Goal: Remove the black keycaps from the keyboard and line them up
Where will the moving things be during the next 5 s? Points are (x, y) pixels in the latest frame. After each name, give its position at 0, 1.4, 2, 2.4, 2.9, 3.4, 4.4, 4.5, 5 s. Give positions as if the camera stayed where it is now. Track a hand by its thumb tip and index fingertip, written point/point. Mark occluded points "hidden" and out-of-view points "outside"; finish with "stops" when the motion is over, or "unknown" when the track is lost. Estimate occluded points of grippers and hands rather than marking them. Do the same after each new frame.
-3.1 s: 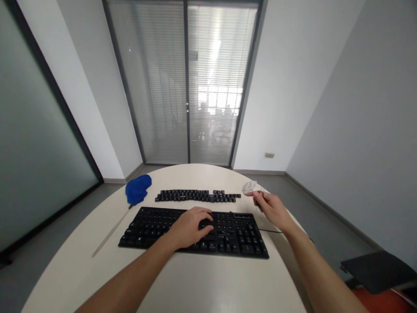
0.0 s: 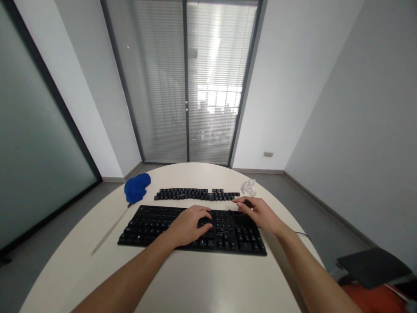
small black keycap: (235, 201) (237, 211) (239, 198) (238, 197) stops
left hand: (211, 226)/(212, 220) (211, 225)/(212, 220) (211, 226)/(212, 221) (211, 225)/(212, 220) (211, 225)/(213, 220) (211, 225)/(212, 220) (211, 225)/(212, 221) (211, 225)/(212, 220) (213, 238)/(216, 221)
right hand: (238, 203)/(233, 204) (240, 213)/(236, 212) (243, 198)/(244, 198) (240, 197)/(241, 195) (241, 199)/(241, 197) (240, 198)/(240, 198) (238, 197)/(238, 194) (240, 193)/(239, 192) (252, 189)/(244, 201)

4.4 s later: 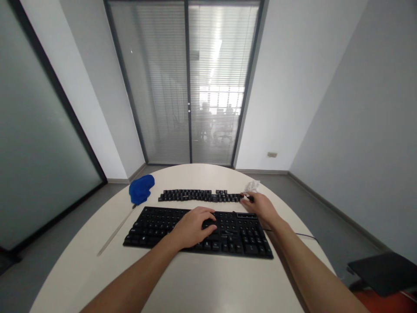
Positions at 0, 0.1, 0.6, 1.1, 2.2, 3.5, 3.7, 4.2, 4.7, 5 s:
wire keycap puller: (250, 198) (253, 197) (258, 204) (259, 209) (254, 210) (252, 207) (254, 209) (258, 215) (263, 218) (262, 212)
left hand: (215, 227)/(216, 223) (215, 227)/(216, 222) (218, 240)/(220, 223) (213, 238)/(215, 221) stops
right hand: (242, 199)/(242, 195) (244, 195)/(243, 194) (257, 191)/(248, 203) (253, 196)/(252, 209) (248, 193)/(251, 212) (248, 191)/(249, 209) (249, 194)/(251, 212) (249, 211)/(257, 223) (253, 228)/(253, 228) (255, 221)/(261, 230)

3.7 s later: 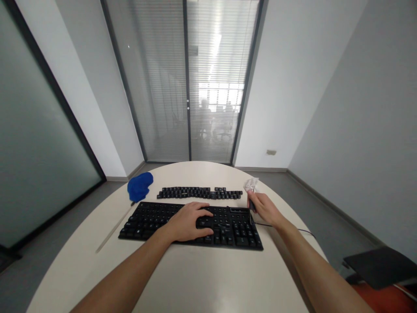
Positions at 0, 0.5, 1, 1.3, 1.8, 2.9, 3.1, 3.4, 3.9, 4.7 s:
wire keycap puller: (251, 205) (256, 211) (261, 214) (259, 208) (250, 208) (246, 209) (247, 210) (248, 206) (229, 211) (220, 212)
long black keycap: hidden (252, 226) (252, 226) (252, 226) (240, 219) (233, 212) (233, 212) (233, 211) (212, 211) (207, 206)
left hand: (212, 233)/(213, 217) (211, 234)/(213, 217) (212, 234)/(214, 217) (211, 234)/(213, 217) (212, 234)/(214, 217) (211, 234)/(213, 217) (211, 234)/(214, 217) (211, 234)/(214, 217) (209, 217)/(211, 212) (207, 210)/(204, 207)
right hand: (247, 190)/(249, 209) (246, 207)/(254, 219) (250, 224)/(250, 224) (252, 217)/(258, 226) (241, 210)/(237, 213) (234, 213)/(231, 211) (235, 215)/(232, 214) (236, 209)/(234, 209) (220, 212)/(215, 210) (218, 215)/(210, 206)

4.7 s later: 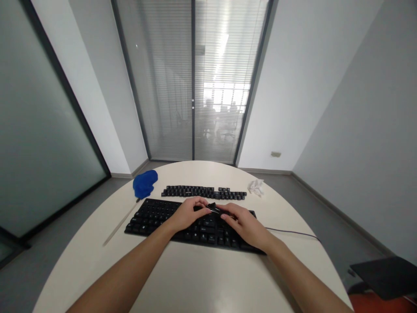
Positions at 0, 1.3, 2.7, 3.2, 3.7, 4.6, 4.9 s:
wire keycap puller: (225, 212) (225, 212) (257, 199) (257, 200) stops
long black keycap: (211, 206) (214, 211) (246, 201) stops
left hand: (211, 210)/(209, 207) (213, 215)/(214, 220) (214, 224)/(217, 222) stops
right hand: (223, 215)/(215, 206) (220, 215)/(215, 210) (249, 198)/(248, 197) (247, 200)/(247, 199) (253, 200)/(252, 201) stops

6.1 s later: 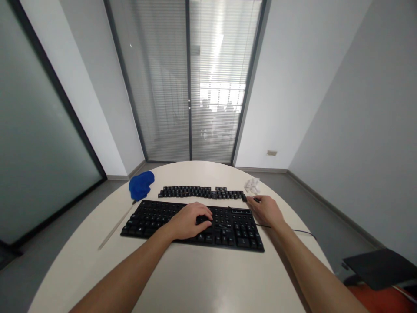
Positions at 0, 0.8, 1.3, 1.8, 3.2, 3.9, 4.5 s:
wire keycap puller: (256, 200) (228, 208) (229, 209) (232, 207) (253, 214) (251, 213) (236, 209)
small black keycap: hidden hidden hidden hidden hidden (248, 226) (225, 219)
left hand: (211, 223)/(213, 221) (209, 216)/(211, 207) (209, 212)/(210, 218) (211, 222)/(214, 217) (210, 223)/(213, 222) (210, 223)/(213, 223) (221, 223)/(219, 212)
right hand: (248, 196)/(250, 201) (229, 211)/(222, 209) (225, 210)/(222, 210) (235, 199)/(232, 206) (247, 220)/(249, 223) (248, 205)/(250, 210) (234, 208)/(231, 214)

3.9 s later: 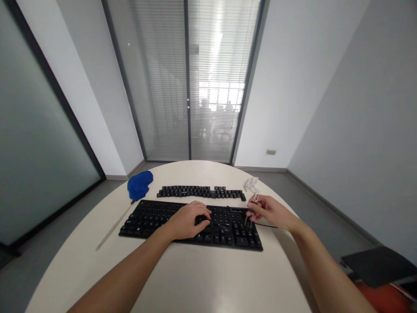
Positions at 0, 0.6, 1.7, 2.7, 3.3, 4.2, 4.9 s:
wire keycap puller: (250, 212) (235, 208) (227, 210) (230, 208) (244, 198) (239, 215) (246, 207)
small black keycap: (247, 225) (223, 218) (217, 216) (216, 219) (215, 219) (211, 215) (211, 216)
left hand: (209, 222)/(212, 222) (220, 222)/(218, 212) (217, 226)/(221, 214) (217, 222)/(218, 222) (216, 223)/(217, 221) (211, 217)/(214, 216) (212, 217)/(215, 217)
right hand: (247, 204)/(249, 209) (232, 207)/(230, 213) (222, 212)/(219, 217) (226, 202)/(225, 206) (242, 193)/(237, 198) (234, 224)/(230, 220) (240, 210)/(241, 208)

